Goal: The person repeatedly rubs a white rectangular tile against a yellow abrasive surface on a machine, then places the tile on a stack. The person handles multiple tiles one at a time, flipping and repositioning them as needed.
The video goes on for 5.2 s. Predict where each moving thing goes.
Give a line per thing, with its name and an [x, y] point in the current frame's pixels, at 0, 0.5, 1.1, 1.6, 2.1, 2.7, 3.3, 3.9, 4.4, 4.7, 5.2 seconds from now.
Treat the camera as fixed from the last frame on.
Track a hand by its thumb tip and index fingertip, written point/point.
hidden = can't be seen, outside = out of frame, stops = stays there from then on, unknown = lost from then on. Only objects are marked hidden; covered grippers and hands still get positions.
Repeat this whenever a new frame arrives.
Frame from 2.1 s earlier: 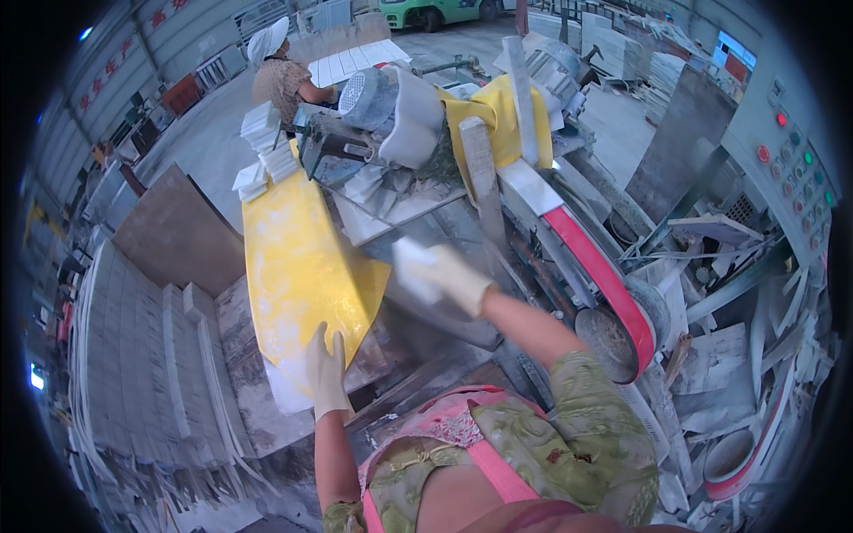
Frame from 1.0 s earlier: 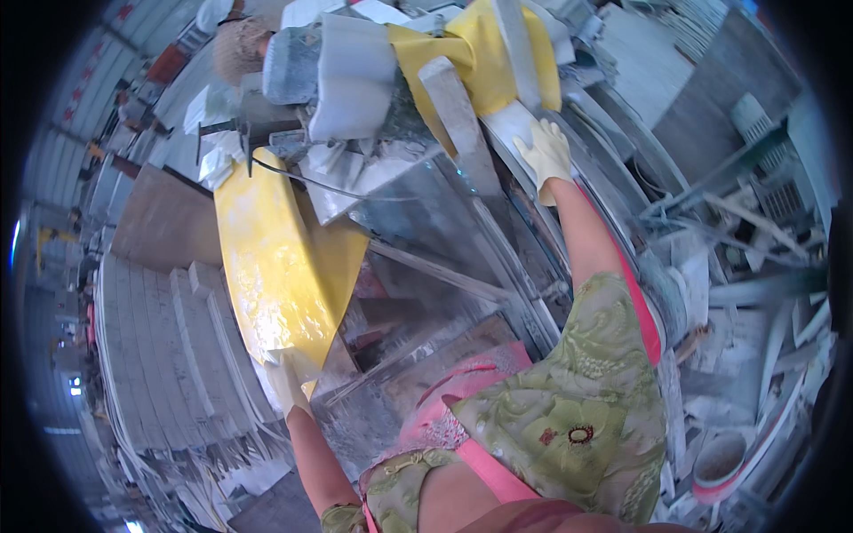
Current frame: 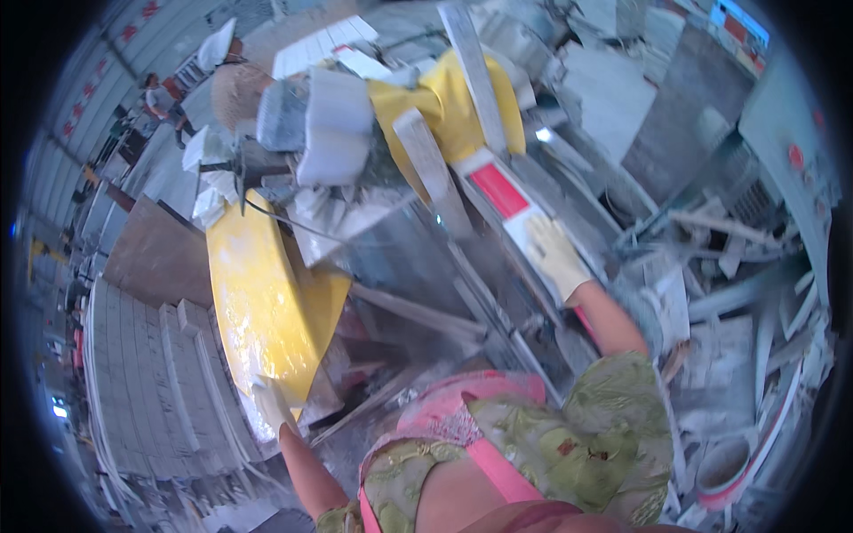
small stack of white tiles: [275, 396] [275, 393] [278, 392] [275, 392] [279, 376] [280, 377] [277, 387] [278, 379] [278, 378] [283, 369] [275, 375]
white square tile: [529, 233] [542, 246] [535, 241] [505, 225] [260, 369] hidden hidden hidden hidden hidden hidden
white square tile: [473, 163] [473, 163] [473, 163] [473, 163] [473, 163] [473, 163] [476, 177] [531, 233] [527, 215] [361, 298] [277, 358]
left hand: [266, 378]/[262, 380] [263, 376]/[259, 377] [265, 380]/[263, 379] [274, 377]/[272, 379] [269, 365]/[275, 370] [271, 369]/[260, 369] [269, 381]/[254, 377] [268, 375]/[255, 371] [266, 360]/[253, 357] [272, 357]/[271, 361] [276, 370]/[283, 372]
right hand: [529, 249]/[526, 223] [564, 292]/[554, 253] [547, 263]/[537, 230] [514, 233]/[523, 230] [272, 368]/[280, 355] [382, 264]/[385, 265] [468, 180]/[483, 153] [538, 261]/[526, 226] [541, 229]/[547, 223] [380, 284]/[382, 272] [286, 374]/[283, 351]

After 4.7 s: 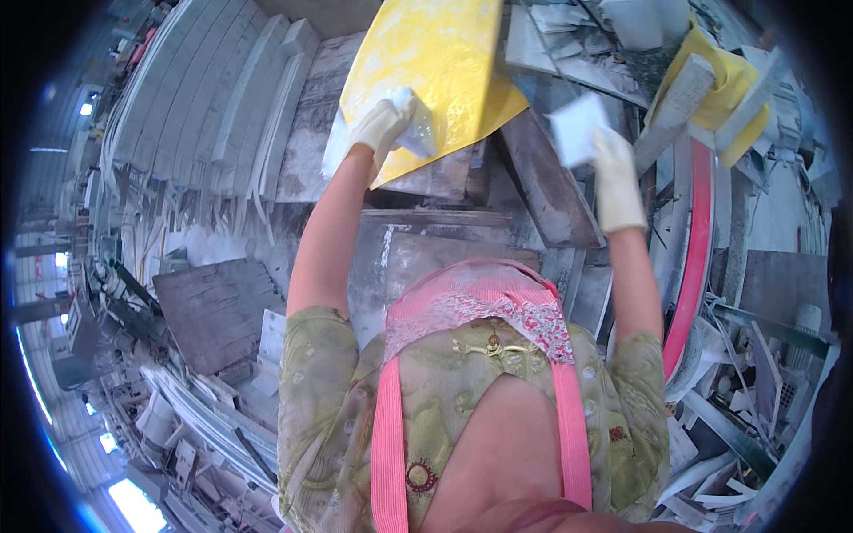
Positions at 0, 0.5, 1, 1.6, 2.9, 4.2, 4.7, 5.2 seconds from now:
small stack of white tiles: [414, 123] [408, 119] [419, 119] [391, 123] outside outside outside outside
white square tile: [578, 129] [432, 106] hidden hidden hidden hidden hidden hidden
left hand: [419, 102]/[403, 106] [423, 116]/[417, 125] [432, 116]/[401, 132] [399, 121]/[399, 130] outside outside outside outside
right hand: [596, 134]/[594, 127] [421, 128]/[430, 107] [420, 164]/[428, 117] [436, 138]/[446, 114] [403, 43]/[418, 27] [398, 47]/[414, 34] stops

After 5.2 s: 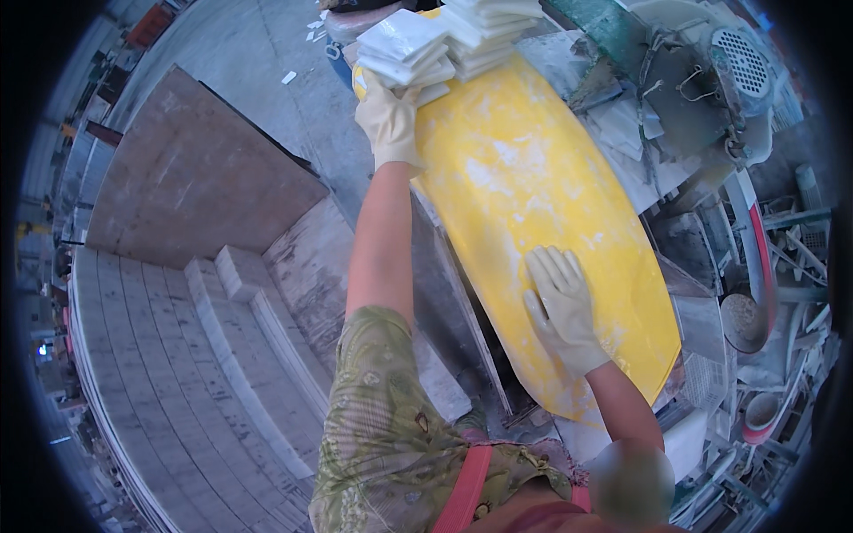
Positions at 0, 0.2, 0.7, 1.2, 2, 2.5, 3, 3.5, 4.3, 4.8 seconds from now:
left hand: [415, 90]/[367, 67] [418, 90]/[368, 70] [458, 87]/[460, 79] [458, 75]/[457, 67] [442, 79]/[452, 66] [400, 55]/[396, 27] [403, 44]/[390, 17] [520, 367]/[523, 341] [695, 408]/[678, 418] [678, 390]/[672, 378]
right hand: [533, 292]/[535, 257] [532, 292]/[534, 257] [533, 291]/[534, 255] [535, 293]/[535, 257] [527, 296]/[525, 270] [515, 291]/[517, 259] [518, 292]/[521, 260] [536, 299]/[539, 293] [687, 401]/[710, 378] [726, 349]/[719, 344]

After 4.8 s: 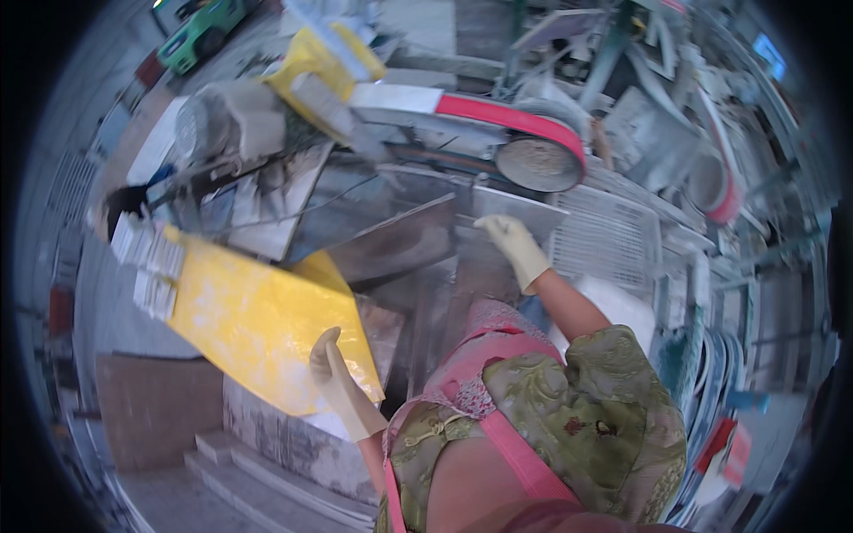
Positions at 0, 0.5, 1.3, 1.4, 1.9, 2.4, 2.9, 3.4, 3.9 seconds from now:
white square tile: [417, 100] [419, 105] [358, 160] [321, 223] [440, 530] outside outside [442, 530] [349, 298]
left hand: [331, 343]/[336, 335] [346, 272]/[353, 269] [342, 240]/[338, 232] [318, 272]/[318, 269] [449, 532]/[430, 526] outside outside outside/[437, 512] [341, 328]/[356, 327]
right hand: [485, 223]/[478, 227] [451, 114]/[439, 101] [356, 147]/[357, 153] [325, 216]/[328, 224] [388, 440]/[360, 459] [344, 409]/[338, 414] [358, 428]/[354, 433] [338, 421]/[344, 424] [341, 305]/[341, 324]

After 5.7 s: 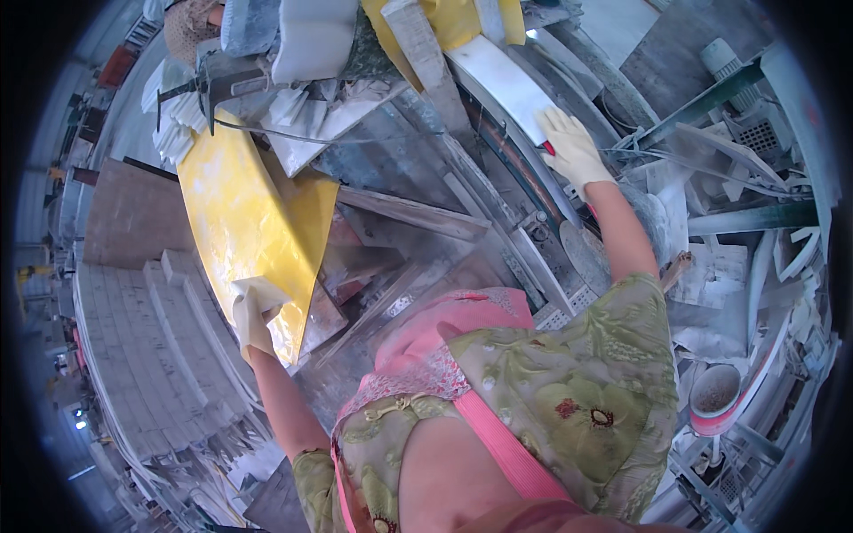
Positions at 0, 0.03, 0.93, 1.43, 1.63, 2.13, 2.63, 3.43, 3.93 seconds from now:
white square tile: [529, 111] [528, 109] [509, 83] [513, 82] [504, 80] [284, 237] [254, 321] hidden hidden
left hand: [246, 286]/[255, 286] [248, 284]/[256, 284] [249, 288]/[252, 288] [252, 290]/[254, 290] [254, 286]/[260, 287] [254, 282]/[265, 281] [258, 279]/[262, 282] [265, 274]/[251, 280] [256, 274]/[245, 281]
right hand: [551, 148]/[543, 113] [546, 147]/[537, 110] [518, 123]/[497, 78] [521, 111]/[510, 90] [523, 95]/[522, 86] [322, 206]/[314, 191] [286, 333]/[269, 282] [517, 154]/[526, 135] [519, 158]/[538, 127]

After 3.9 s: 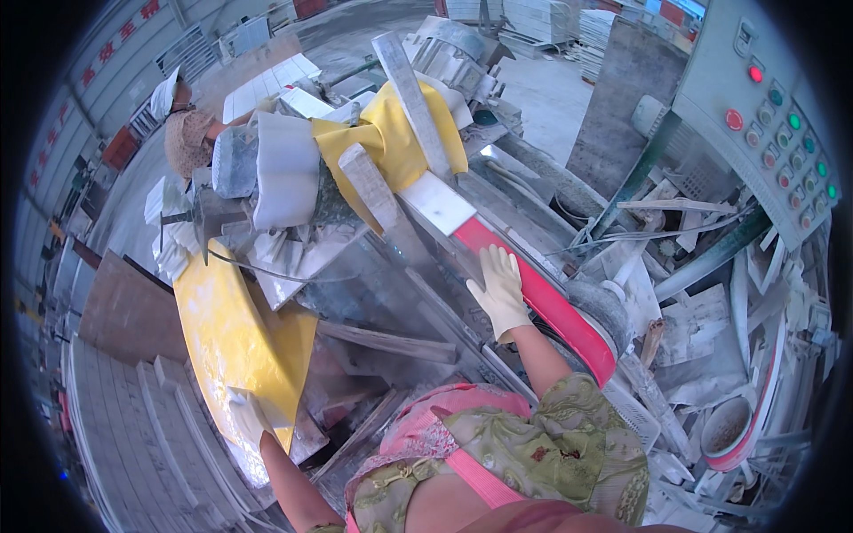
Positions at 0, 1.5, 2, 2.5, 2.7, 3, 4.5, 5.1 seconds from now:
right hand: [473, 281]/[486, 249] [480, 275]/[494, 263] [485, 272]/[498, 268] [494, 268]/[501, 273] [497, 268]/[502, 275] [499, 269]/[505, 279] [513, 257]/[528, 265] [496, 229]/[503, 210]

